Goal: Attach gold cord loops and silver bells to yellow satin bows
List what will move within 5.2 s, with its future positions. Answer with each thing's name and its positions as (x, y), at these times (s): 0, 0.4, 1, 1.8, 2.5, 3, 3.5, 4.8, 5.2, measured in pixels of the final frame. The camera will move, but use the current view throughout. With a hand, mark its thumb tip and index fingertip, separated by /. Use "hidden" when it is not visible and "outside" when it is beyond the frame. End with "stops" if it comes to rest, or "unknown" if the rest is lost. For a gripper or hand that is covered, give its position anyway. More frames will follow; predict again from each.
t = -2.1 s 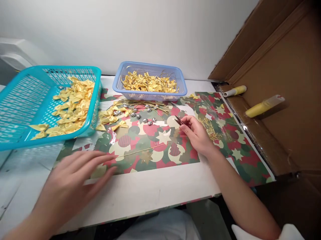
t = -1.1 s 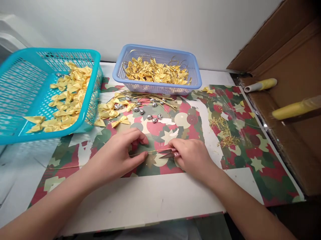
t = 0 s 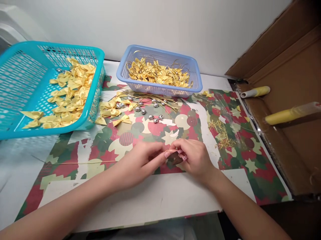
pink thread snips: (176, 158) (174, 156) (168, 152) (171, 146) (203, 139) stops
thin gold cord with needle: (113, 162) (105, 164) (106, 163) (92, 169) (123, 190) (151, 210) (141, 178) (177, 130) (167, 142)
left hand: (171, 152)/(168, 165) (163, 143)/(162, 156) (164, 148)/(161, 161) (163, 167)/(157, 180) unknown
right hand: (175, 151)/(173, 154) (176, 146)/(173, 164) (168, 151)/(167, 160) (175, 149)/(166, 135) (162, 168)/(147, 176) (157, 114)/(160, 133) (153, 87)/(120, 82) unknown

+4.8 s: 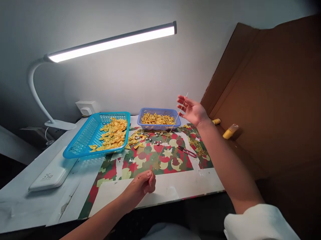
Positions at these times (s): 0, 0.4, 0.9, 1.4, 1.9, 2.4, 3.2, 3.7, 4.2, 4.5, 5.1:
thin gold cord with needle: (168, 137) (165, 144) (164, 155) (168, 149) (170, 147) (167, 147) (161, 142) (167, 144) (164, 113) (171, 103) (154, 160)
left hand: (153, 172)/(148, 185) (150, 176)/(147, 192) (143, 184)/(141, 189) (150, 186)/(158, 176) (147, 194)/(157, 186) (146, 194)/(157, 187) (145, 191)/(157, 187) (143, 197)/(154, 195) (155, 132)/(155, 121) (169, 112)/(165, 121) (143, 235)/outside
right hand: (183, 97)/(179, 97) (185, 106)/(183, 106) (175, 118)/(176, 121) (176, 116)/(176, 120) (178, 118)/(175, 119) (169, 116)/(171, 119) (156, 111)/(161, 116) (173, 116)/(172, 121) (169, 96)/(168, 102) (173, 78)/(171, 87) (148, 130)/(152, 137)

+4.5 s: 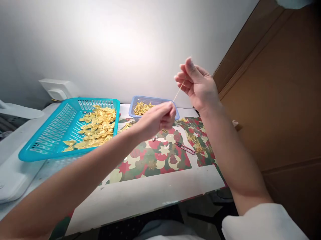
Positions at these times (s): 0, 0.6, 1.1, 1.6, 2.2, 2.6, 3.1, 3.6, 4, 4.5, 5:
pink thread snips: (186, 148) (184, 147) (182, 147) (187, 153) (194, 153) (197, 148) (185, 146) (180, 145) (178, 141) (181, 146) (181, 146)
thin gold cord with needle: (178, 93) (149, 159) (157, 159) (181, 152) (163, 146) (163, 145) (181, 147) (168, 143) (163, 140) (157, 147) (152, 150)
left hand: (174, 104)/(169, 116) outside (156, 148)/(162, 163) (182, 149)/(183, 161) (193, 145)/(190, 156) (193, 144)/(189, 156) (176, 138)/(178, 151) (166, 143)/(166, 159) (159, 140)/(153, 153) (159, 149)/(158, 156) (155, 148)/(153, 156)
right hand: (185, 56)/(179, 70) (143, 124)/(148, 133) (179, 148)/(182, 144) (193, 151)/(189, 156) (202, 149)/(198, 158) (203, 149)/(200, 150) (176, 143)/(175, 137) (168, 146)/(168, 147) (167, 135)/(168, 141) (157, 142)/(157, 146) (154, 147)/(156, 151)

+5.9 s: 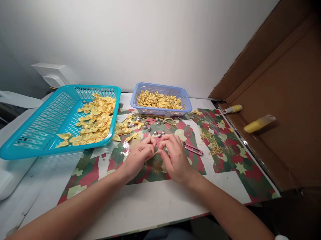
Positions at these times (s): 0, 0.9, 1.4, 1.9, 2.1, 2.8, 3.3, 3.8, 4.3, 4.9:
left hand: (154, 151)/(145, 161) (154, 149)/(150, 153) (157, 149)/(153, 157) (159, 150)/(157, 155) (157, 147)/(158, 150) (156, 146)/(159, 144) (152, 142)/(151, 142) (151, 142)/(149, 141) (151, 143)/(149, 144) (160, 150)/(157, 160)
right hand: (161, 149)/(159, 153) (166, 147)/(166, 147) (160, 149)/(161, 152) (162, 147)/(163, 150) (163, 147)/(164, 150) (156, 152)/(154, 155) (158, 151)/(159, 160) (159, 152)/(160, 160) (161, 149)/(163, 158) (163, 146)/(163, 156)

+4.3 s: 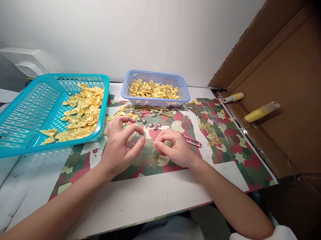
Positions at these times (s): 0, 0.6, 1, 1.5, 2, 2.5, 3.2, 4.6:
left hand: (144, 137)/(143, 137) (154, 144)/(153, 154) (150, 141)/(140, 154) (146, 138)/(136, 151) (144, 135)/(132, 146) (144, 135)/(132, 147) (146, 137)/(135, 150) (147, 143)/(138, 158)
right hand: (156, 142)/(158, 152) (158, 139)/(158, 150) (155, 143)/(157, 153) (154, 147)/(154, 155) (154, 146)/(154, 154) (155, 146)/(151, 158) (150, 149)/(152, 158) (154, 155)/(157, 151)

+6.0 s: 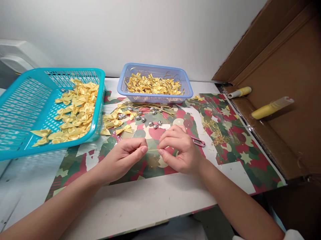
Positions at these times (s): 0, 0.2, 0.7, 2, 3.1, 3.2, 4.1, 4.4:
pink thread snips: (196, 141) (196, 141) (189, 139) (223, 143) hidden hidden (198, 154) (198, 154)
thin gold cord with needle: (153, 149) (154, 150) (158, 148) (180, 143) (146, 174) stops
yellow satin bow: (124, 129) (124, 129) (124, 129) (124, 129) (124, 129) (124, 129) (145, 147) (143, 146)
left hand: (147, 146)/(136, 161) (149, 146)/(136, 162) (154, 146)/(153, 161) (210, 134)/(202, 148) (168, 223)/(177, 200) (137, 157)/(147, 147) (143, 142)/(151, 141) (142, 145)/(144, 142)
right hand: (161, 149)/(163, 155) (162, 149)/(164, 157) (185, 141)/(190, 139) (220, 146)/(215, 147) (159, 115)/(152, 114) (166, 114)/(159, 107) (149, 140)/(143, 144) (148, 143)/(141, 145)

